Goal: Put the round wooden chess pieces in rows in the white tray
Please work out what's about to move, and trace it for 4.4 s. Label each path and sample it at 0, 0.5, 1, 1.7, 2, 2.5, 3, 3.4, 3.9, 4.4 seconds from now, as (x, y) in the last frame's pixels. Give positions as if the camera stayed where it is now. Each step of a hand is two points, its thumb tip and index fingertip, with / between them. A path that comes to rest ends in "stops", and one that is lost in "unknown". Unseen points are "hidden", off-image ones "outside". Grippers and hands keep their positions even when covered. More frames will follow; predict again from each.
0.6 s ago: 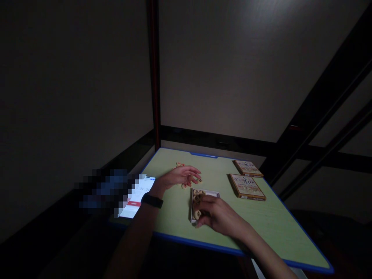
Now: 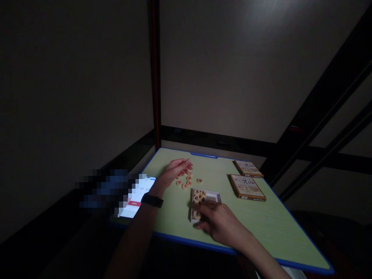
round wooden chess piece, black character: hidden hidden hidden hidden hidden (210, 210) (208, 216) (204, 216) stops
round wooden chess piece, black character: (199, 181) (199, 181) (200, 179) (203, 180) (204, 177) hidden hidden hidden hidden (212, 198)
left hand: (190, 161)/(192, 166) (177, 165)/(178, 168) (175, 179)/(180, 177) (178, 178)/(178, 177) (177, 177)/(178, 177) (210, 211)/(213, 214) (211, 217)/(215, 220) (208, 214)/(211, 219) (207, 208)/(213, 217) (196, 211)/(196, 208)
right hand: (199, 226)/(190, 208) (203, 206)/(198, 197) (201, 183)/(197, 181) (204, 182)/(200, 177) (204, 180)/(203, 180) (205, 179)/(203, 178) (205, 179)/(203, 179) (204, 179)/(203, 179) (205, 179)/(203, 179) (213, 198)/(207, 196)

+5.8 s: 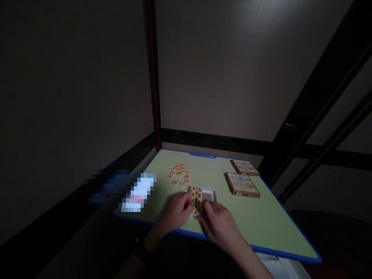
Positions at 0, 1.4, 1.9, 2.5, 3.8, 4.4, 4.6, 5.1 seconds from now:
left hand: (191, 202)/(188, 208) (185, 188)/(185, 194) (189, 170)/(186, 164) (187, 171)/(190, 170) (177, 170)/(178, 172) (175, 170)/(178, 172) stops
right hand: (201, 216)/(201, 214) (211, 209)/(212, 208) (217, 203)/(214, 202) (200, 174)/(194, 171) (188, 172)/(188, 177) (194, 171)/(191, 173) (189, 168)/(182, 166) (189, 170)/(188, 174)

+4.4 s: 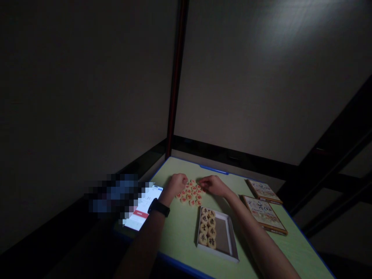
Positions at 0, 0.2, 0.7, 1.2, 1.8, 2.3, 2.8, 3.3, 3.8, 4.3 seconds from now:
round wooden chess piece, red character: hidden hidden hidden hidden hidden hidden (219, 206) (220, 222) (222, 220) (217, 219)
left hand: (183, 182)/(186, 185) (184, 182)/(187, 185) (184, 179)/(187, 183) (182, 174)/(183, 179) (180, 173)/(181, 177) (180, 174)/(181, 177) (187, 179)/(187, 183) (206, 191)/(206, 197) (209, 199)/(208, 206) (208, 200)/(207, 207)
right hand: (205, 186)/(200, 188) (199, 183)/(191, 179) (199, 185)/(197, 189) (189, 191)/(187, 190) (182, 193)/(182, 192) (182, 200)/(180, 197) (221, 209)/(215, 208) (225, 226)/(217, 226) (227, 226)/(222, 223) (221, 223)/(217, 221)

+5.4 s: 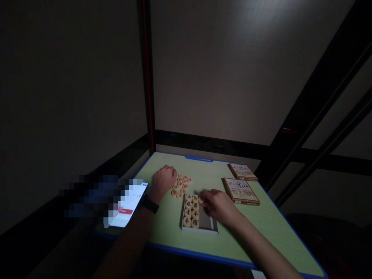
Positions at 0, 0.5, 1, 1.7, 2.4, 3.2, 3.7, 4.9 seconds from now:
round wooden chess piece, red character: hidden hidden hidden hidden (187, 176) (192, 175) (199, 175) (205, 171)
left hand: (173, 170)/(172, 174) (173, 173)/(177, 172) (176, 175)/(176, 176) (161, 160)/(163, 166) (171, 167)/(171, 173) (172, 166)/(172, 171) (174, 193)/(178, 190) (201, 175)/(198, 172)
right hand: (206, 203)/(201, 201) (211, 207)/(202, 201) (206, 192)/(203, 191) (181, 177)/(181, 176) (192, 178)/(185, 178) (197, 177)/(189, 177) (197, 179)/(194, 175) (204, 175)/(202, 169)

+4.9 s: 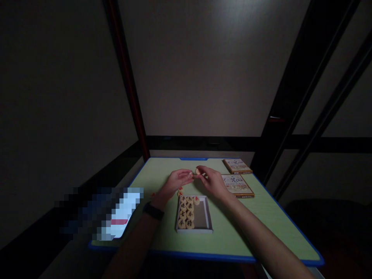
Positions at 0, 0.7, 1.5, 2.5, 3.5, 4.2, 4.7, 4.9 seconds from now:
round wooden chess piece, red character: (198, 171) (200, 181) (203, 193) (202, 203) stops
left hand: (194, 176)/(191, 173) (195, 179)/(191, 175) (196, 193)/(199, 191) (197, 200)/(201, 199) (170, 175)/(173, 172) (175, 180)/(179, 178) (178, 183)/(187, 181) (177, 183)/(185, 182)
right hand: (197, 175)/(195, 170) (193, 182)/(190, 178) (204, 195)/(201, 194) (207, 207)/(202, 201) (208, 193)/(202, 187) (211, 185)/(208, 184) (207, 187)/(205, 187) (207, 188)/(204, 189)

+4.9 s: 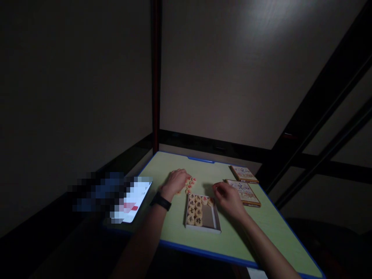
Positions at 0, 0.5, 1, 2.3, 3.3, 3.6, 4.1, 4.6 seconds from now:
round wooden chess piece, red character: hidden hidden hidden (203, 174) (205, 178) (204, 179) (205, 193) (205, 207)
left hand: (184, 180)/(191, 180) (190, 180)/(188, 181) (186, 168)/(186, 169) (201, 170)/(199, 170) (204, 176)/(200, 176) (205, 177)/(200, 176) (201, 177)/(201, 183) (196, 176)/(198, 182)
right hand: (215, 190)/(212, 191) (214, 190)/(211, 191) (209, 187)/(206, 186) (203, 177)/(201, 173) (201, 182)/(202, 176) (204, 181)/(202, 174) (207, 208)/(203, 209) (213, 206)/(207, 206)

